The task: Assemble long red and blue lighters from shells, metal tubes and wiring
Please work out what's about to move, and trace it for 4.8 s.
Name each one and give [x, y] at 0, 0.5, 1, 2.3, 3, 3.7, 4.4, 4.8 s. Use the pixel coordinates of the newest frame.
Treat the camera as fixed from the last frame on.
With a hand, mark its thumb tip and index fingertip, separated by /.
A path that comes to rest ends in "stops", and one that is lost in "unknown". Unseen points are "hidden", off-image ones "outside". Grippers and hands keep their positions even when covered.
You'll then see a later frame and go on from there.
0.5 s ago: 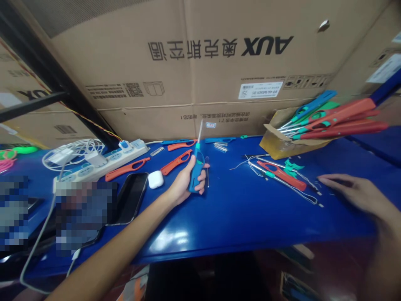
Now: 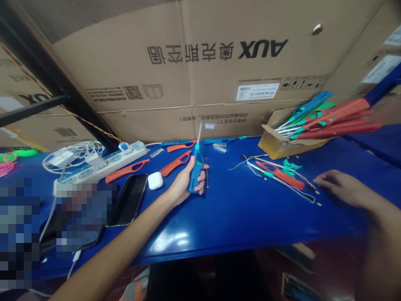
blue long lighter: [197, 162] [197, 162] [195, 165] [186, 160] [185, 162] [187, 161] [192, 165] [192, 165]
left hand: [195, 156]/[209, 167] [195, 156]/[210, 167] [196, 161]/[207, 164] [198, 159]/[198, 159] [199, 160]/[202, 165] [197, 157]/[202, 157] [203, 168]/[195, 169] [202, 168]/[195, 172]
right hand: [313, 178]/[314, 184] [310, 167]/[311, 170] [223, 160]/[214, 161] [212, 175]/[205, 170] [208, 179]/[205, 170] [207, 173]/[200, 169] [220, 160]/[215, 153] [216, 169]/[212, 161]

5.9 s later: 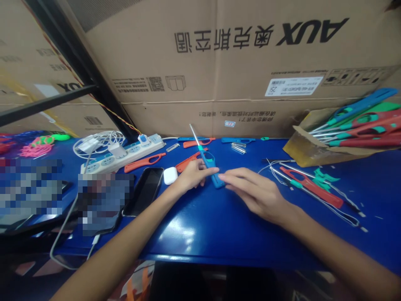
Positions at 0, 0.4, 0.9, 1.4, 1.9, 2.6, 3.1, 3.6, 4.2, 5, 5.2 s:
right hand: [235, 188]/[218, 177] [238, 183]/[226, 173] [236, 178]/[224, 160] [238, 179]/[223, 164] [240, 174]/[229, 158] [238, 174]/[227, 159] [238, 180]/[226, 160] [237, 180]/[221, 166] [238, 178]/[224, 163] [239, 180]/[222, 169] [235, 184]/[224, 173]

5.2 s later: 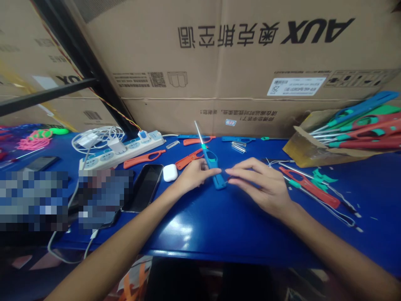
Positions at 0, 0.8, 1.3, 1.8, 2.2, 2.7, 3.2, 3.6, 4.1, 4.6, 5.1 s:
blue long lighter: [211, 163] [211, 163] [211, 163] [211, 163] [212, 163] [209, 161] [204, 161] [207, 159] [218, 163] [238, 156] [237, 160]
small red-handled screwdriver: [228, 177] [229, 177] [229, 177] [230, 177] [231, 183] [240, 185] [245, 180] [239, 160] [233, 162] [227, 165] [227, 165]
left hand: [223, 169]/[211, 172] [222, 170]/[210, 173] [223, 170]/[212, 173] [223, 170]/[213, 172] [223, 170]/[210, 172] [222, 169]/[210, 170] [220, 166]/[207, 169] [215, 156]/[208, 163] [220, 157]/[225, 165] [241, 192]/[244, 186] [239, 191]/[243, 188]
right hand: [235, 182]/[224, 171] [232, 185]/[221, 173] [234, 181]/[222, 167] [236, 180]/[221, 164] [229, 189]/[225, 182] [226, 187]/[240, 186] [238, 169]/[256, 185] [239, 165]/[241, 162] [224, 183]/[225, 162] [239, 161]/[250, 171] [242, 164]/[251, 173]

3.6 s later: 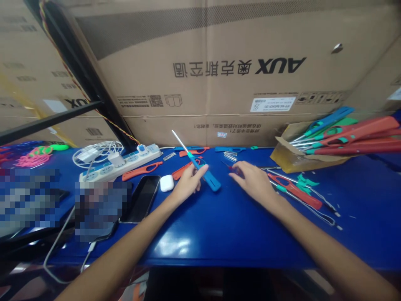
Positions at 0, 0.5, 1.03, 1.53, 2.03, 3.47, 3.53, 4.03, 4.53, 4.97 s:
blue long lighter: [202, 169] [211, 172] [229, 165] [229, 168] [230, 170] hidden hidden hidden hidden hidden
small red-handled screwdriver: [231, 168] [225, 169] [217, 171] stops
left hand: [208, 165]/[203, 173] [212, 167]/[218, 173] [232, 197]/[236, 193] [231, 197]/[235, 194] [229, 196]/[231, 199] [230, 197]/[234, 197] stops
right hand: [231, 173]/[233, 170] [217, 190]/[218, 170] [231, 169]/[242, 178] [234, 172]/[242, 180] [235, 173]/[242, 181] unknown

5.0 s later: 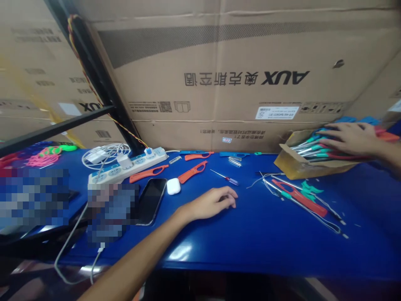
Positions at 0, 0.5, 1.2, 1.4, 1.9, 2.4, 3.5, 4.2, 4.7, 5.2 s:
red lighter shell half: [148, 173] [148, 173] [143, 175] [145, 174] [161, 167] [175, 172] [223, 193] [224, 191] [224, 192] [207, 227]
red lighter shell half: [192, 172] [192, 172] [192, 172] [192, 172] [197, 172] [210, 172] stops
black sleeved wire with nozzle: hidden hidden hidden hidden hidden hidden hidden hidden [270, 176] [244, 162]
left hand: [235, 200]/[239, 201] [214, 180]/[217, 179] [173, 166]/[171, 162] [165, 170]/[167, 166] [179, 168]/[183, 166] [178, 175]/[179, 175] [215, 190]/[210, 189] [214, 181]/[209, 186] [215, 182]/[210, 188] [212, 168]/[216, 163]

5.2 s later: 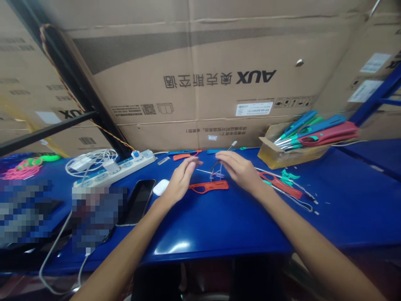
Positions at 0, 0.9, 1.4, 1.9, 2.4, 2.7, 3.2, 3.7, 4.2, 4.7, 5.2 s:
black sleeved wire with nozzle: [224, 156] [187, 147] [184, 142] [194, 148] [194, 145] [199, 152] [204, 154] [209, 155] [204, 150] [202, 151] [222, 164]
green plastic collar: [243, 149] [243, 148] [239, 136] [221, 169] [198, 205] [210, 185] [223, 158] [215, 167] [219, 167] [231, 159] [232, 164]
silver metal tube: hidden hidden hidden [187, 212] [182, 212] [196, 190] [210, 165] [214, 168] [215, 167] [229, 166] [230, 172]
left hand: [195, 164]/[201, 160] [188, 158]/[193, 162] [185, 151]/[190, 157] [197, 155]/[197, 152] [190, 153]/[195, 154] [193, 157]/[198, 161] [200, 161]/[202, 163] [203, 163]/[206, 166] [197, 159]/[201, 162] [197, 155]/[206, 160] [213, 168]/[214, 179]
right hand: [224, 163]/[213, 158] [239, 149]/[240, 144] [237, 140]/[237, 136] [219, 176]/[220, 172] [201, 207]/[198, 206] [211, 188]/[208, 187] [219, 164]/[221, 160] [214, 171]/[212, 167] [216, 170]/[214, 164] [226, 160]/[227, 160] [221, 168]/[218, 163]

